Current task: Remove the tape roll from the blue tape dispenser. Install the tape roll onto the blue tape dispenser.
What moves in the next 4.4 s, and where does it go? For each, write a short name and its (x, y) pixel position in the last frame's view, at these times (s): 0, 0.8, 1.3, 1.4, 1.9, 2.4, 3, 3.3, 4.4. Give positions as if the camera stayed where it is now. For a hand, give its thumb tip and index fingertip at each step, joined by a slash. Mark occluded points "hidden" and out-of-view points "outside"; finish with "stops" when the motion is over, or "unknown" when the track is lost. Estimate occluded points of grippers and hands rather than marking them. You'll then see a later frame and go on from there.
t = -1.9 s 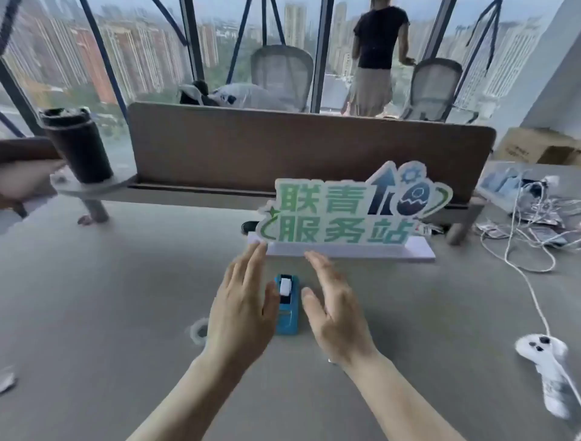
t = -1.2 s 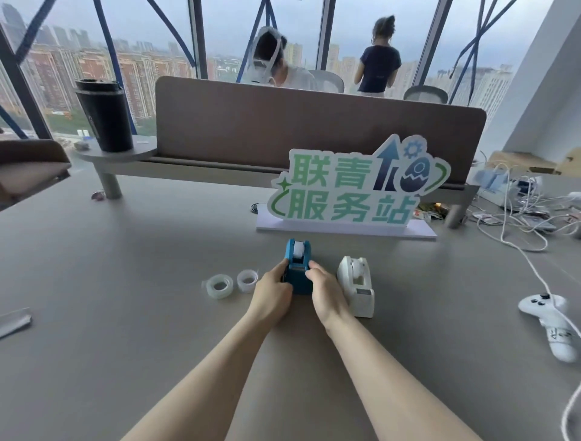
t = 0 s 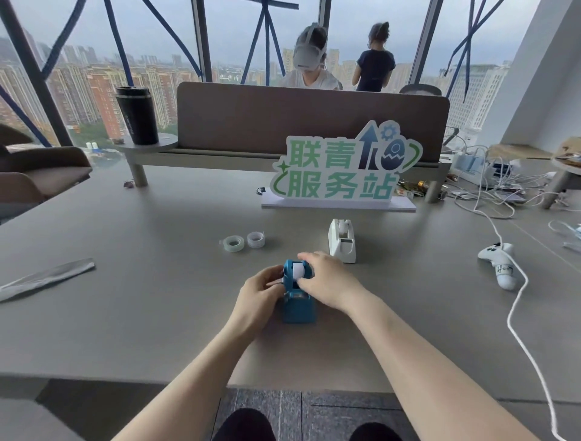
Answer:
wide white tape roll: (299, 270) (300, 257) (292, 262) (291, 261) (285, 254) (269, 255) (248, 273) (248, 273) hidden
wide clear tape roll: (256, 239) (256, 239) (256, 239) (256, 239) (256, 239) (256, 239) (253, 239) (256, 240) (301, 236)
small white spindle hub: hidden hidden hidden hidden hidden (230, 254) (218, 248) (223, 251) (294, 235)
left hand: (283, 292)/(295, 271) (283, 271)/(290, 263) (284, 267)/(289, 262) (284, 267)/(288, 262) (283, 263)/(279, 261) (235, 256)/(234, 255) (222, 249)/(218, 248) (225, 254)/(223, 252) (298, 242)/(293, 233)
right hand: (302, 279)/(297, 259) (303, 266)/(297, 258) (290, 274)/(299, 261) (288, 274)/(296, 261) (283, 263)/(289, 259) (265, 256)/(277, 263) (251, 246)/(252, 242) (256, 239)/(253, 239) (299, 236)/(298, 227)

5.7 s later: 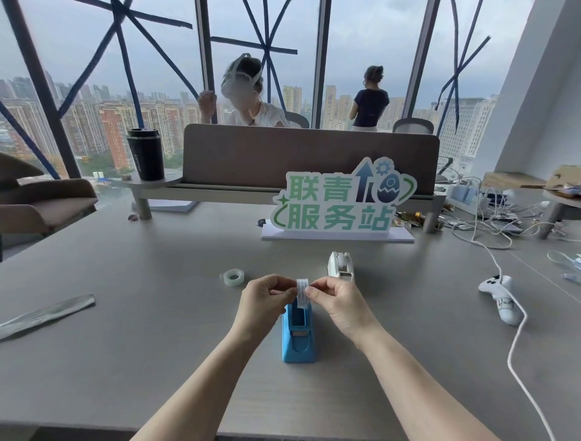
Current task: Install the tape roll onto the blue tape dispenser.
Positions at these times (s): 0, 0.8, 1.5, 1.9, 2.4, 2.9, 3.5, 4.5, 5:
blue tape dispenser: (298, 335) (298, 335) (298, 335) (298, 335) (298, 334) (298, 334) (297, 334) (298, 332) (296, 312)
wide clear tape roll: (302, 292) (298, 298) (299, 304) (298, 305) (298, 304) (298, 305) (298, 309) (298, 308) (297, 292)
left hand: (295, 289)/(298, 288) (290, 295)/(293, 292) (290, 301)/(293, 297) (284, 301)/(295, 295) (281, 301)/(296, 293) (278, 305)/(298, 294) (272, 332)/(287, 303) (272, 346)/(288, 320) (276, 331)/(290, 306)
right hand: (305, 287)/(306, 293) (300, 286)/(302, 297) (303, 296)/(303, 301) (302, 289)/(302, 295) (300, 309)/(299, 289) (301, 297)/(299, 301) (305, 325)/(303, 330) (331, 340)/(320, 319) (304, 334)/(303, 304)

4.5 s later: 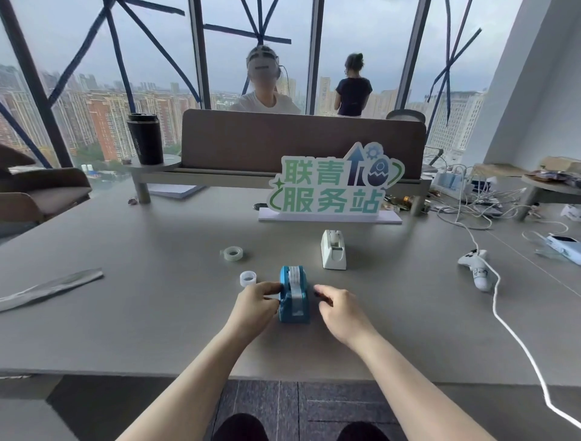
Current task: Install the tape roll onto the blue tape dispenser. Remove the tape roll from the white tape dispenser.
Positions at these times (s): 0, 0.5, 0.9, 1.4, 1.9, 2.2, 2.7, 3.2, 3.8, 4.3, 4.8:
blue tape dispenser: (294, 296) (292, 281) (282, 248) stops
white tape dispenser: (333, 250) (333, 250) (333, 250) (333, 250) (334, 249) (335, 251) (326, 286) (325, 300) stops
wide clear tape roll: (294, 276) (293, 264) (284, 236) stops
thin white tape roll: (333, 237) (333, 237) (333, 237) (333, 237) (334, 237) (335, 238) (325, 268) (323, 275) (321, 267) (325, 269) (322, 263)
left hand: (270, 307)/(285, 287) (274, 296)/(287, 276) (267, 257)/(281, 242) (269, 246)/(278, 234) (323, 262)/(329, 257) (325, 264)/(333, 253) (310, 290)/(324, 284) (318, 294)/(316, 281) (311, 285)/(311, 268) (317, 271)/(319, 266) (319, 272)/(318, 267)
right hand: (323, 302)/(313, 286) (299, 298)/(298, 274) (289, 256)/(288, 242) (301, 248)/(296, 236) (347, 257)/(347, 248) (347, 262)/(335, 250) (349, 285)/(335, 278) (324, 281)/(322, 262) (321, 277)/(317, 265) (325, 279)/(320, 262) (320, 275)/(323, 265)

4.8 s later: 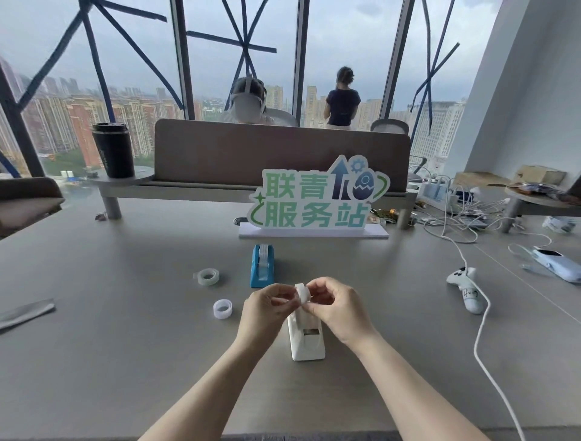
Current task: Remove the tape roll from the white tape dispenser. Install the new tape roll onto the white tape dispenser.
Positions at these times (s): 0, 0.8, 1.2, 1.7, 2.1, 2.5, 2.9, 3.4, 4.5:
thin white tape roll: (302, 293) (299, 291) (295, 293) (201, 308) (202, 313) stops
greenish clear tape roll: (208, 276) (208, 276) (208, 276) (208, 276) (208, 276) (211, 275) (214, 284) (264, 267) (300, 268)
small white spindle hub: hidden hidden (306, 291) (251, 291) (245, 293) (256, 287) (259, 285) (283, 271) (307, 268)
left hand: (300, 301)/(299, 295) (299, 298)/(294, 284) (299, 302)/(298, 285) (214, 312)/(207, 296) (203, 298)/(203, 282) (203, 284)/(209, 277) (216, 286)/(211, 286) (262, 270)/(264, 274) (304, 272)/(299, 255)
right hand: (300, 305)/(304, 293) (301, 292)/(300, 286) (305, 289)/(301, 290) (251, 290)/(250, 284) (243, 290)/(246, 290) (255, 285)/(257, 286) (258, 283)/(260, 282) (280, 268)/(283, 271) (306, 271)/(305, 266)

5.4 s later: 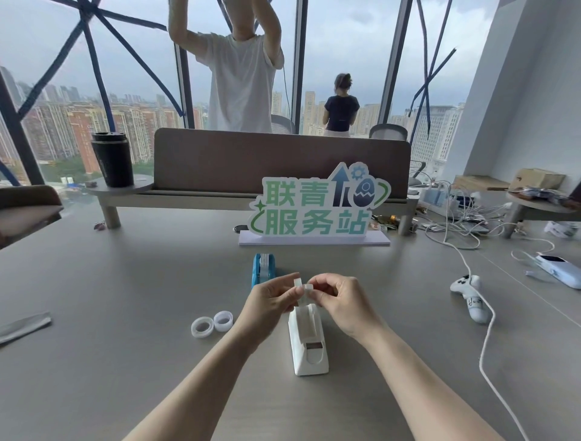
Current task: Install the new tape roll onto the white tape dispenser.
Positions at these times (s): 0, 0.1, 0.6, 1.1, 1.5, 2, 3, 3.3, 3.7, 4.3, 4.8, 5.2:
greenish clear tape roll: (299, 290) (299, 291) (297, 287) (302, 290) (306, 294) (307, 295) (303, 308) (304, 309) stops
left hand: (304, 288)/(301, 275) (306, 290)/(302, 274) (301, 287)/(301, 276) (302, 294)/(308, 281) (311, 297)/(316, 285) (309, 295)/(315, 287) (304, 313)/(298, 304) (305, 312)/(300, 298) (308, 310)/(305, 299) (290, 305)/(299, 299) (285, 311)/(301, 301) (278, 316)/(299, 301)
right hand: (305, 291)/(305, 290) (305, 291)/(305, 290) (305, 292)/(305, 285) (307, 290)/(305, 284) (306, 296)/(305, 288) (306, 296)/(303, 284) (306, 310)/(307, 302) (306, 314)/(308, 306) (309, 313)/(307, 308) (306, 316)/(309, 307) (310, 314)/(305, 306) (304, 321)/(299, 301)

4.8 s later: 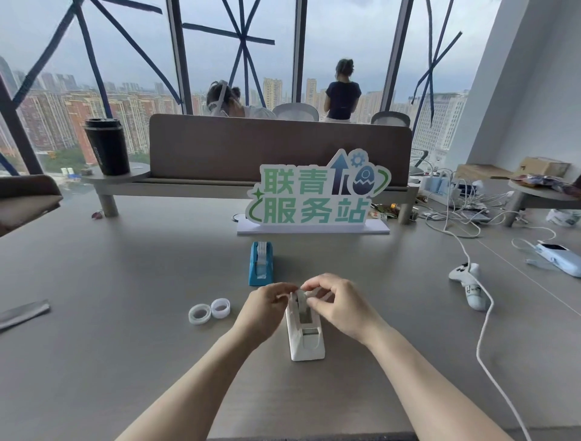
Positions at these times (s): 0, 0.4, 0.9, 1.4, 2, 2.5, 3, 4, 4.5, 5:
white tape dispenser: (305, 328) (305, 328) (305, 328) (305, 328) (305, 328) (304, 331) (303, 332) (307, 320) (314, 261) (312, 262)
greenish clear tape roll: (302, 301) (302, 300) (302, 301) (303, 301) (303, 300) (305, 306) (303, 307) (305, 299) (312, 247) (311, 248)
left hand: (282, 298)/(298, 288) (275, 303)/(296, 288) (277, 302)/(300, 290) (275, 307)/(296, 288) (286, 318)/(304, 288) (288, 333)/(307, 295) (291, 337)/(304, 298) (298, 342)/(295, 304) (308, 278)/(302, 253) (306, 277)/(302, 253)
right hand: (307, 301)/(302, 293) (301, 308)/(296, 289) (308, 296)/(300, 292) (301, 305)/(297, 289) (302, 299)/(307, 302) (310, 331)/(315, 337) (312, 349)/(318, 356) (318, 340)/(320, 306) (322, 273)/(325, 255) (322, 276)/(323, 257)

